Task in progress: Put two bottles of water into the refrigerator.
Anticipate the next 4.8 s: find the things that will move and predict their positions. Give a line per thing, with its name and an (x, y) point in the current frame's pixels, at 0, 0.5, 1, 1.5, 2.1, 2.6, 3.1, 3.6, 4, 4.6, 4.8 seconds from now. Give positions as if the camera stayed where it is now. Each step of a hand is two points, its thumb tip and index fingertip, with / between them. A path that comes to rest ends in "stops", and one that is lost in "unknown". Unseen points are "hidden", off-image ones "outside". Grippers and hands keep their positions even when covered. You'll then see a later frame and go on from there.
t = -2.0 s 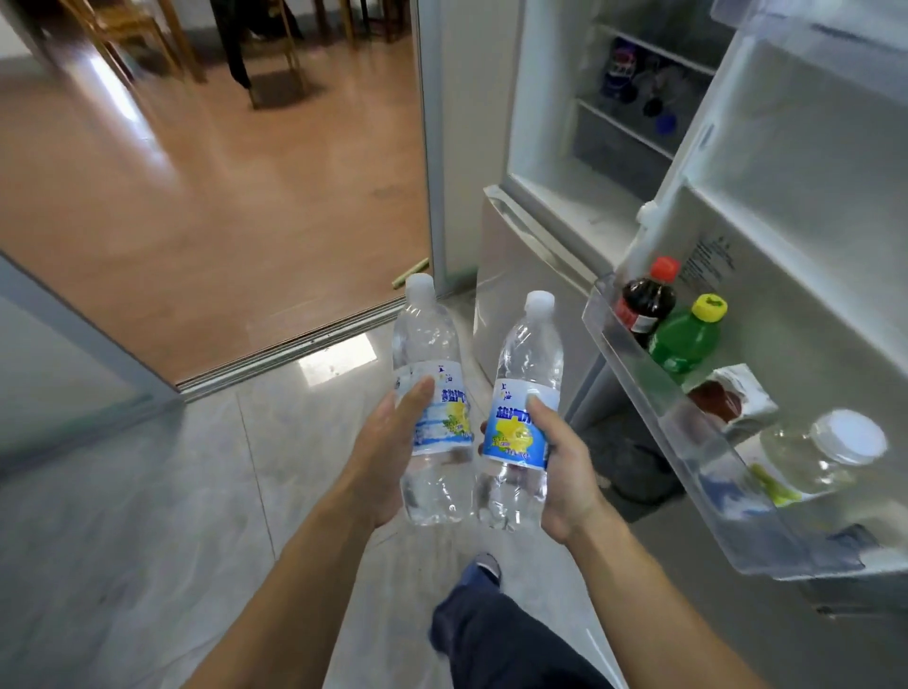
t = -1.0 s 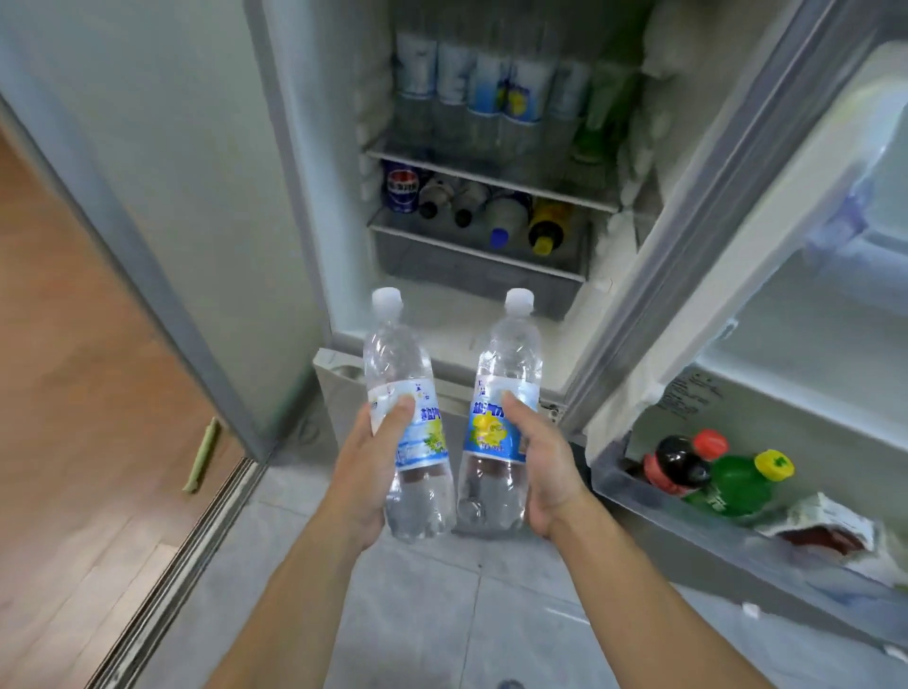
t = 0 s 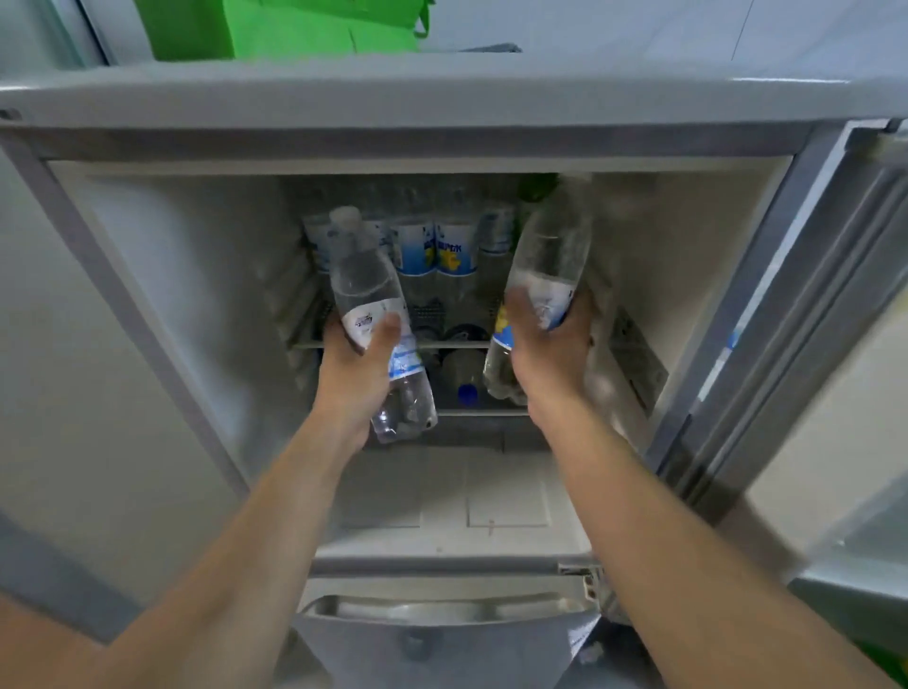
clear water bottle with white cap and pale blue label: (380, 331) (324, 261) (322, 251) (321, 253) (289, 248) (289, 248) (289, 248) hidden hidden hidden hidden
clear water bottle with white cap and blue lemon label: (539, 296) (500, 251) (506, 246) (500, 242) (484, 241) (484, 241) (484, 241) (484, 241) hidden hidden hidden
left hand: (388, 316)/(371, 314) (359, 259)/(323, 230) (358, 259)/(308, 225) (359, 289)/(323, 264) (358, 291)/(342, 279) (357, 287)/(373, 288) (369, 334)/(373, 330) (539, 517)/(540, 506) outside outside outside
right hand: (512, 289)/(551, 277) (479, 244)/(522, 216) (477, 261)/(521, 252) (479, 263)/(514, 252) (486, 289)/(496, 275) (480, 314)/(488, 301) (474, 341)/(480, 333) (687, 615)/(698, 618) outside outside outside

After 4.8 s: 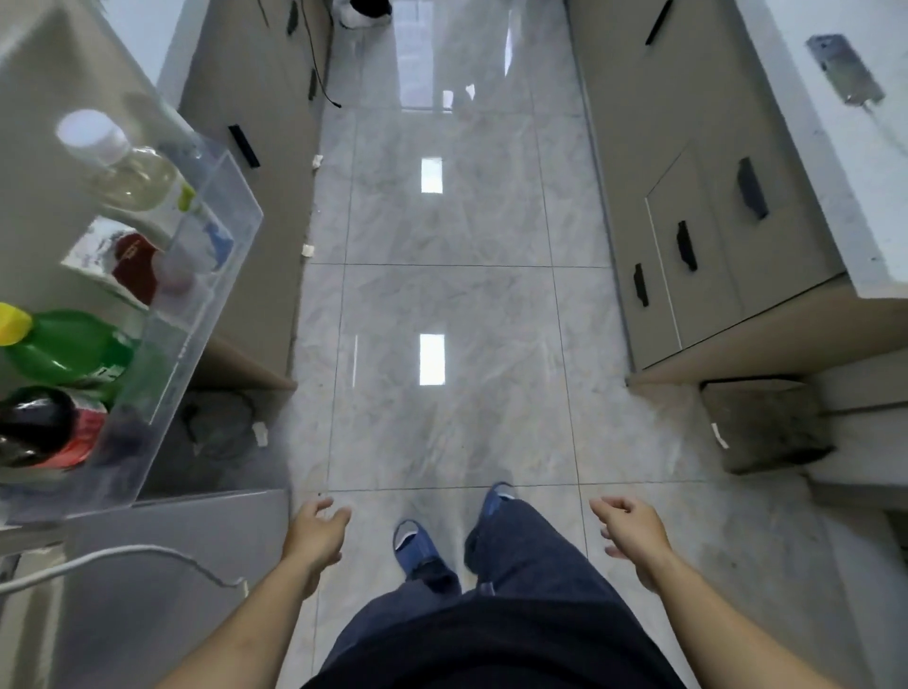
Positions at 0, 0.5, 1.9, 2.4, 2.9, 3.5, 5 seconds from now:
clear water bottle with white cap and light blue lemon label: hidden hidden outside outside outside outside (1, 115)
left hand: (344, 509)/(333, 500) (395, 357)/(383, 354) (306, 164)/(297, 178) (269, 125)/(261, 139) outside outside outside
right hand: (593, 503)/(597, 507) (619, 393)/(619, 401) (439, 89)/(447, 93) (279, 32)/(280, 36) outside outside outside

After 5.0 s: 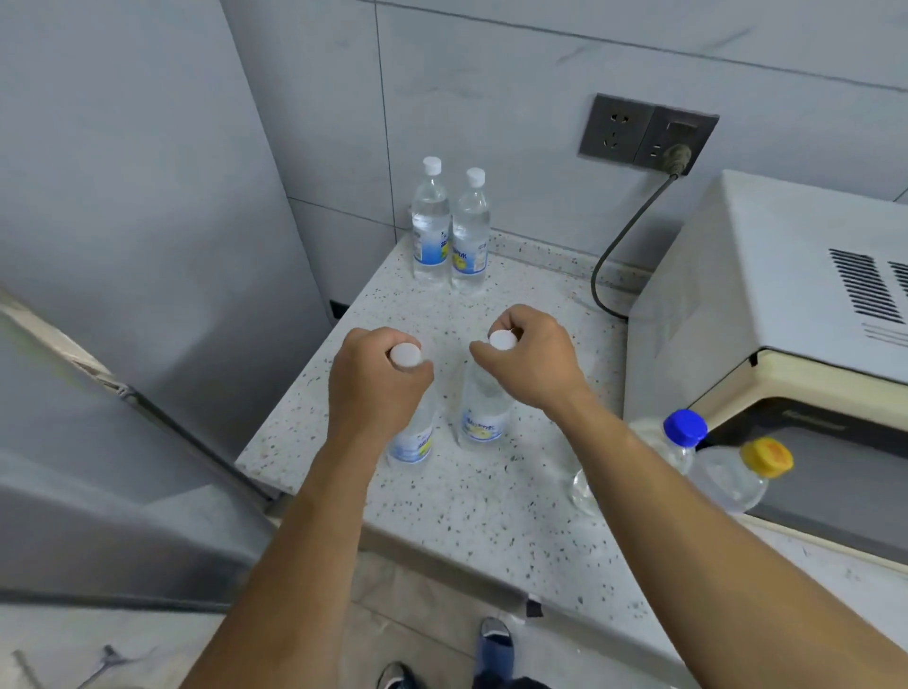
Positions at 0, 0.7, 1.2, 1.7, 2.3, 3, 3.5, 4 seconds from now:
clear water bottle with white cap and light blue lemon label: (410, 416) (405, 421) (399, 521) outside outside outside outside outside
clear water bottle with white cap and whitish lemon label: (488, 398) (503, 409) (527, 520) outside outside outside outside outside
left hand: (423, 362)/(419, 351) (437, 444)/(394, 414) (396, 519)/(407, 511) outside outside outside outside outside
right hand: (475, 342)/(496, 342) (459, 429)/(500, 394) (508, 532)/(504, 511) outside outside outside outside outside

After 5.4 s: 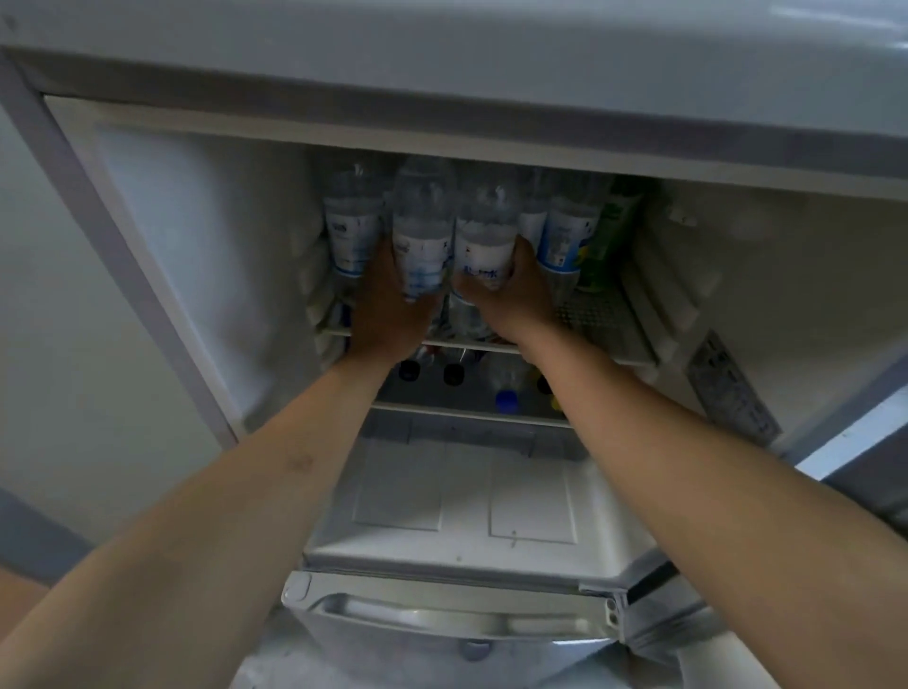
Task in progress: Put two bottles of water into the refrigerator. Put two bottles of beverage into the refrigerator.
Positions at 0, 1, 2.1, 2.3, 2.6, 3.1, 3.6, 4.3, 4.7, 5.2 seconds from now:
clear water bottle with white cap and light blue lemon label: (423, 249) (416, 242) (399, 248) (399, 248) hidden hidden hidden hidden hidden hidden
clear water bottle with white cap and whitish lemon label: (485, 253) (465, 251) (451, 258) (451, 258) hidden hidden hidden hidden hidden hidden
left hand: (442, 284)/(406, 233) (416, 299)/(401, 267) (389, 618)/(377, 585) outside/(454, 681) outside outside outside outside outside outside
right hand: (451, 274)/(494, 239) (449, 277)/(480, 247) (538, 585)/(544, 572) outside outside outside unknown

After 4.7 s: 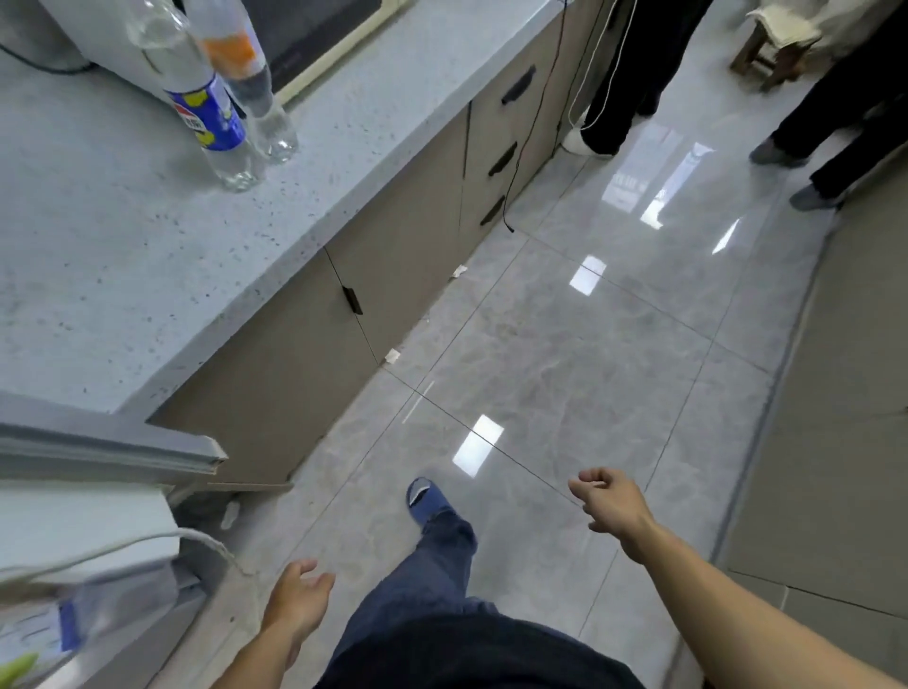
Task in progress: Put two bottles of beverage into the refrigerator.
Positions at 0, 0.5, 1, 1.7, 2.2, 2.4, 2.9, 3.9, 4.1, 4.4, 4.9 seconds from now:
beverage bottle with blue cap and dark blue label: (203, 102) (203, 102) (203, 102) (180, 90) (208, 201) (239, 289) (301, 567) outside outside outside hidden
beverage bottle with yellow cap and orange label: (241, 64) (241, 64) (241, 64) (236, 74) (264, 116) (241, 178) (266, 447) outside outside outside hidden
left hand: (324, 578)/(314, 571) (332, 413)/(322, 407) (258, 194)/(220, 188) (217, 48)/(145, 54) (211, 147)/(175, 173) (204, 236)/(204, 268) (259, 568)/(233, 584) outside unknown
right hand: (571, 486)/(579, 487) (540, 382)/(549, 387) (361, 175)/(364, 168) (208, 63)/(223, 36) (236, 101)/(238, 87) (222, 173)/(222, 169) (276, 479)/(255, 463) outside outside outside unknown

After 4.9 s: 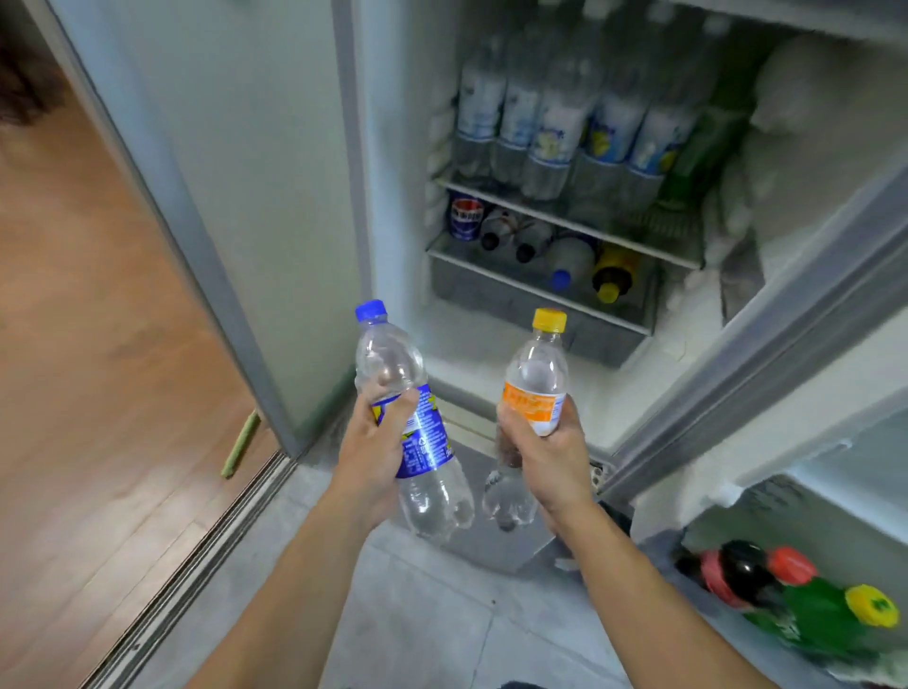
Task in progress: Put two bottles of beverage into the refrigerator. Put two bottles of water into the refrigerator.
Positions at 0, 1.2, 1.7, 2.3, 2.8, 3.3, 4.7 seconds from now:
beverage bottle with blue cap and dark blue label: (411, 423) (508, 88) (514, 87) (511, 99) (506, 96) (506, 96) hidden
beverage bottle with yellow cap and orange label: (529, 418) (628, 115) (615, 107) (611, 114) (599, 99) (599, 99) hidden
left hand: (420, 398)/(407, 386) (535, 87)/(503, 55) (540, 98)/(512, 54) (516, 147)/(503, 122) (487, 176)/(476, 149) (511, 290)/(510, 259) outside
right hand: (502, 411)/(524, 406) (606, 104)/(649, 95) (596, 101)/(643, 93) (592, 161)/(611, 153) (589, 179)/(611, 165) (570, 339)/(573, 333) outside

